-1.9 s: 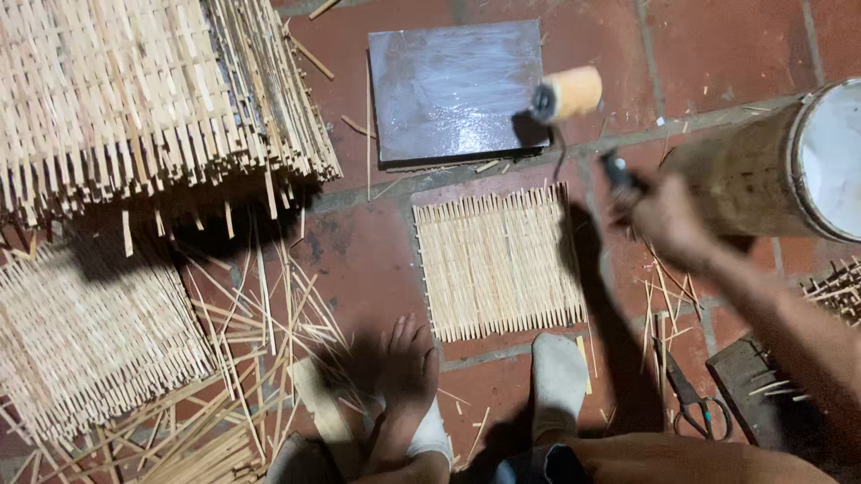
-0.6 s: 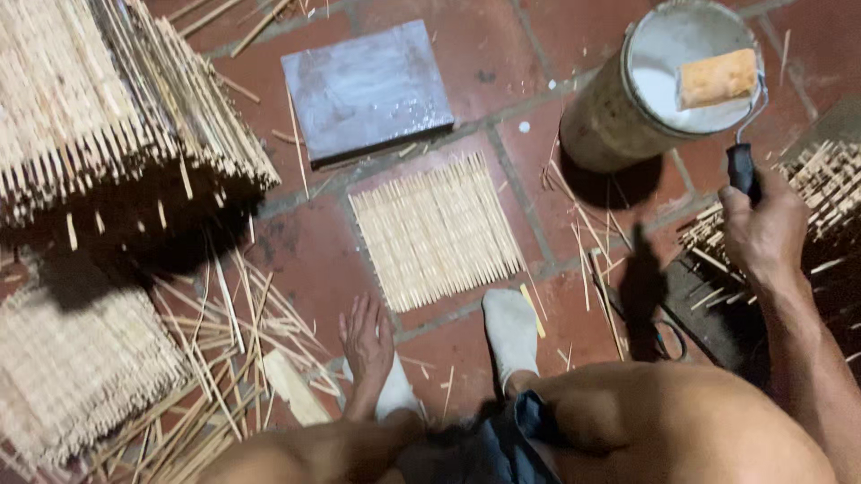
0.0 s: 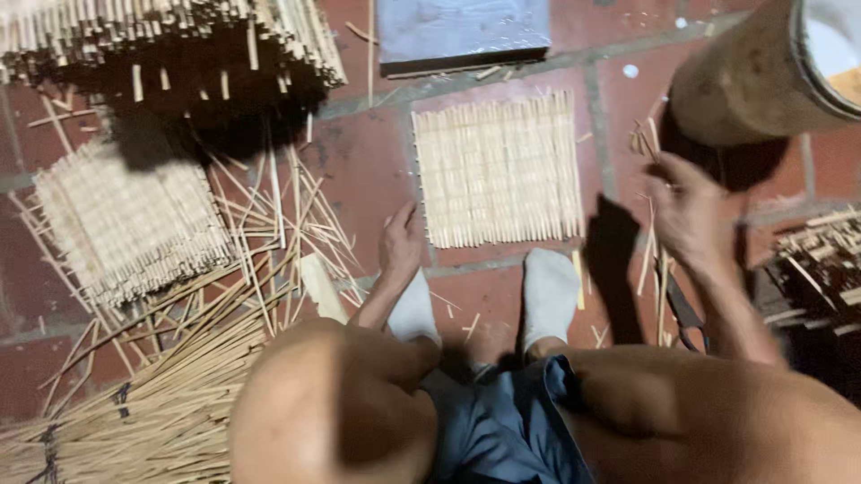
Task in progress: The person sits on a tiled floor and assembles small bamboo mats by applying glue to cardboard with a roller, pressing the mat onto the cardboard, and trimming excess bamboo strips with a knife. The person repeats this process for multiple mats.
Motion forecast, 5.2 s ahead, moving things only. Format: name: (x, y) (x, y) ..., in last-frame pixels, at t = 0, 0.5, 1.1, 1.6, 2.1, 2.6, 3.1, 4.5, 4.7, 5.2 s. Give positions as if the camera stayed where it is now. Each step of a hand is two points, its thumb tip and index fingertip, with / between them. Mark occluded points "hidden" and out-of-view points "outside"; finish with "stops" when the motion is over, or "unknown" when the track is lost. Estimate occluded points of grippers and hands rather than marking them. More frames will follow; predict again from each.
glue-coated cardboard sheet: (463, 20) (463, 20) (464, 2) outside (493, 20) (493, 189) (493, 185) (504, 178) stops
woven bamboo mat: (498, 171) (498, 171) (498, 171) (498, 171) (498, 171) (498, 171) (498, 171) (498, 171) (498, 171) (503, 111)
left hand: (415, 215)/(409, 200) (405, 186)/(404, 169) outside/(378, 33) outside/(375, 4) (342, 6)/(373, 38) (401, 222)/(394, 199) (416, 220)/(416, 206) (428, 196)/(424, 181) (433, 203)/(427, 182) (442, 213)/(437, 187)
right hand: (663, 179)/(667, 153) (593, 141)/(589, 127) (564, 14)/outside outside (652, 3)/(640, 12) (593, 214)/(582, 187) (587, 223)/(579, 192) (588, 180)/(590, 177) (585, 184)/(590, 181) (579, 179)/(581, 175)

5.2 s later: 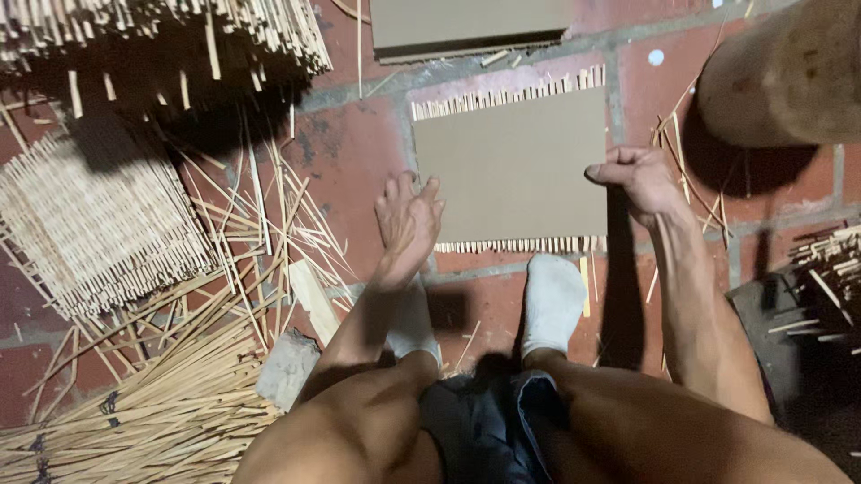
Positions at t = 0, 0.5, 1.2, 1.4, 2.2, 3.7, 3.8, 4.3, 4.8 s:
woven bamboo mat: (511, 100) (438, 264) (460, 205) (480, 195) (500, 195) (503, 189) (499, 186) (479, 165) (464, 220)
left hand: (440, 207)/(435, 178) (408, 203)/(415, 172) (368, 241)/(382, 205) (383, 234)/(369, 188) (397, 247)/(370, 192) (392, 243)/(360, 186) (395, 243)/(362, 184) (405, 211)/(390, 164) (375, 224)/(356, 173)
right hand: (591, 172)/(592, 168) (571, 292)/(571, 276) (613, 217)/(615, 190) (590, 207)/(599, 181) (582, 204)/(594, 180) (598, 224)/(592, 197) (600, 224)/(596, 198) (621, 200)/(620, 171) (615, 207)/(645, 116)

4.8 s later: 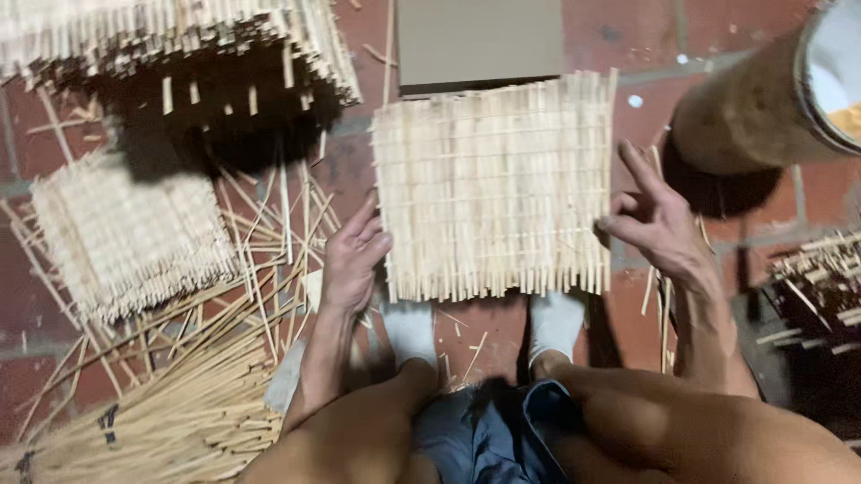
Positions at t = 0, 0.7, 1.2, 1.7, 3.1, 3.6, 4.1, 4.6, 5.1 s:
woven bamboo mat: (494, 190) (496, 151) outside outside outside outside outside stops
woven bamboo mat with protruding side strips: (131, 226) (131, 226) (131, 226) (131, 226) (131, 226) (131, 226) (131, 226) (131, 226) (120, 206)
left hand: (392, 237)/(376, 194) (379, 197)/(382, 167) outside outside outside outside (198, 182)/(207, 189) (121, 264)/(132, 269) (66, 265)/(59, 255)
right hand: (604, 224)/(625, 149) (617, 171)/(619, 140) outside outside outside outside (551, 10)/(545, 3) (550, 232)/(546, 227) (548, 221)/(548, 217)

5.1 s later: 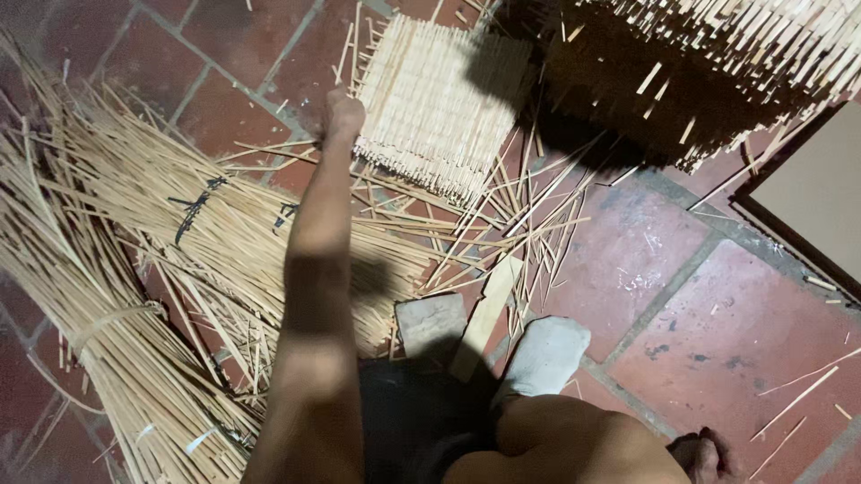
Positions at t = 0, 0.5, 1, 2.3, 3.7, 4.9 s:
woven bamboo mat with protruding side strips: (437, 105) (441, 104) (456, 100) (774, 398) (748, 371) (748, 371)
left hand: (351, 101)/(351, 87) (348, 100)/(347, 83) (365, 72)/(359, 61) (615, 304)/(625, 290) (722, 461)/(768, 441) (721, 465)/(754, 436)
right hand: (707, 423)/(705, 416) (708, 435)/(704, 427) (704, 447)/(702, 433) outside outside (853, 369)/(845, 364)

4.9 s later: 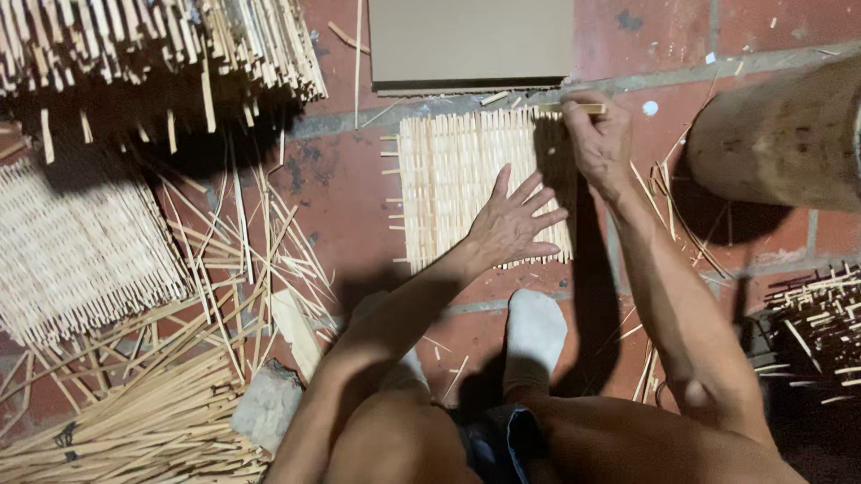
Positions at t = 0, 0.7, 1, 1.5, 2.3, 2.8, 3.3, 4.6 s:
small yellow knife: (574, 108) (540, 123) (502, 121) (489, 121) (460, 120) (562, 251) (534, 129) (571, 275)
left hand: (556, 254)/(562, 210) (547, 254)/(547, 209) (529, 250)/(518, 205) (516, 248)/(506, 202) (506, 247)/(485, 224) (526, 229)/(534, 188) (530, 240)/(525, 205) (535, 238)/(549, 199)
right hand: (564, 105)/(561, 104) (540, 118)/(535, 118) (499, 117)/(496, 112) (488, 114)/(485, 114) (463, 116)/(460, 114) (574, 266)/(573, 249) (546, 138)/(542, 130) (570, 278)/(573, 275)

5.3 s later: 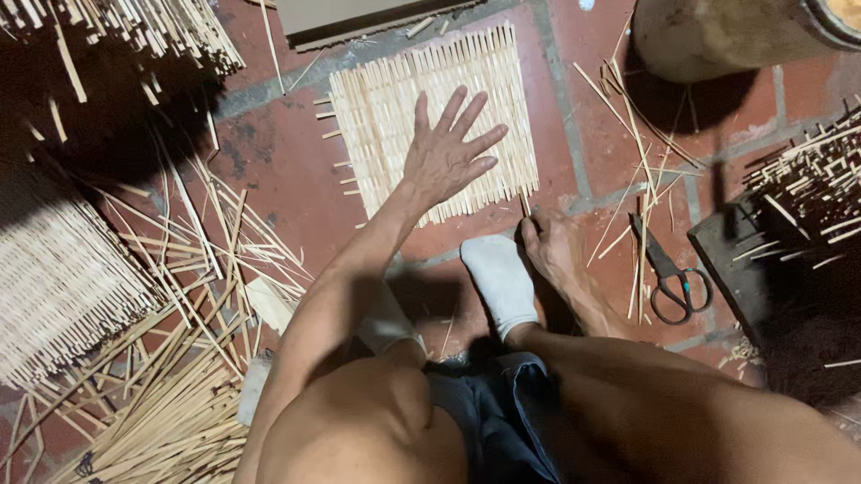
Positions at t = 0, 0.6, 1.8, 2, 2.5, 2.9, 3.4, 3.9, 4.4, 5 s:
small yellow knife: (526, 207) (498, 213) (462, 218) (461, 216) (426, 225) (425, 226) (410, 232) hidden hidden hidden
left hand: (493, 162)/(504, 127) (496, 157)/(505, 120) (467, 165)/(466, 116) (462, 158)/(462, 112) (429, 157)/(422, 109) (432, 158)/(426, 110) (425, 160)/(421, 112) (406, 178)/(374, 128) (405, 184)/(368, 133) (387, 170)/(350, 129)
right hand: (527, 219)/(534, 223) (500, 226)/(506, 224) (468, 227)/(475, 230) (471, 228)/(479, 228) (440, 238)/(445, 235) (440, 243)/(442, 238) (423, 244)/(430, 245) (562, 140)/(571, 135) (500, 128)/(523, 88) (552, 114)/(571, 82)

